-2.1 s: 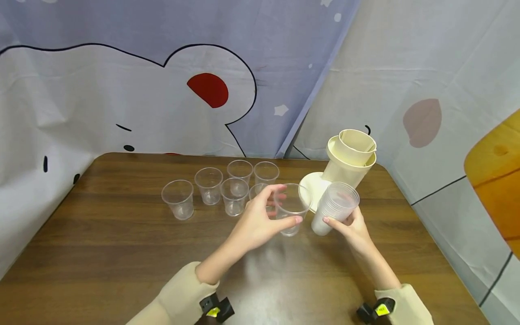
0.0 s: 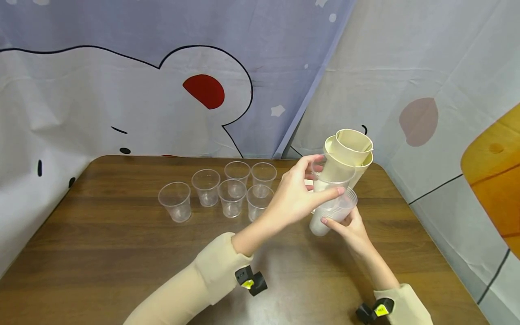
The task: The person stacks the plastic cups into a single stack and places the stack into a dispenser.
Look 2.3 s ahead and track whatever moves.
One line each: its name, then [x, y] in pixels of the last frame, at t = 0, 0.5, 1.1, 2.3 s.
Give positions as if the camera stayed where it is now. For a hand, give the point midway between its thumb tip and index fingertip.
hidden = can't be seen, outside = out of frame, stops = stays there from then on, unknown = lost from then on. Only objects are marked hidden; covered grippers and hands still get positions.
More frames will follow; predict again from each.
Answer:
clear plastic cup: [331, 181] [341, 179] [351, 180] [351, 185]
left hand: [330, 172] [340, 168] [351, 170] [353, 174]

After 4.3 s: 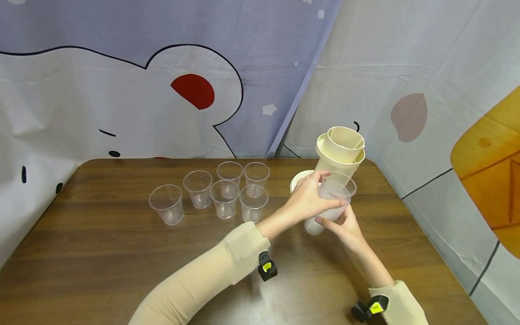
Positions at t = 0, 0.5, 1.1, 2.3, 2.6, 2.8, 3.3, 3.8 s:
left hand: [336, 186] [333, 189] [334, 191] [333, 190] [332, 190] [331, 191] [326, 189] [309, 190]

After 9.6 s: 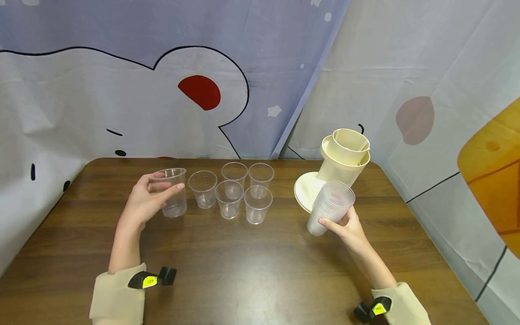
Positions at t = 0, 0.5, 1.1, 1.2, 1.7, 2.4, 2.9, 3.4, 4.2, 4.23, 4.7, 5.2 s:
clear plastic cup: [171, 192] [180, 188] [195, 182] [197, 181] [208, 181] [226, 183] [238, 181] [253, 179] [276, 178] [277, 178] [286, 175] [297, 176]
left hand: [174, 178] [184, 175] [200, 169] [201, 168] [214, 168] [231, 169] [242, 167] [256, 166] [278, 166] [279, 166] [288, 163] [299, 165]

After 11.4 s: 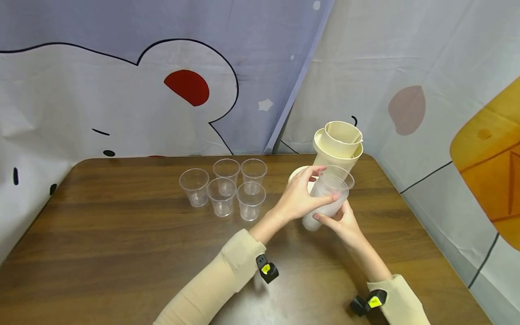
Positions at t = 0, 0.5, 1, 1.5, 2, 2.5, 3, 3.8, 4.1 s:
left hand: [329, 181] [329, 184] [330, 184] [329, 184] [329, 184] [329, 185] [328, 185] [319, 182] [312, 180]

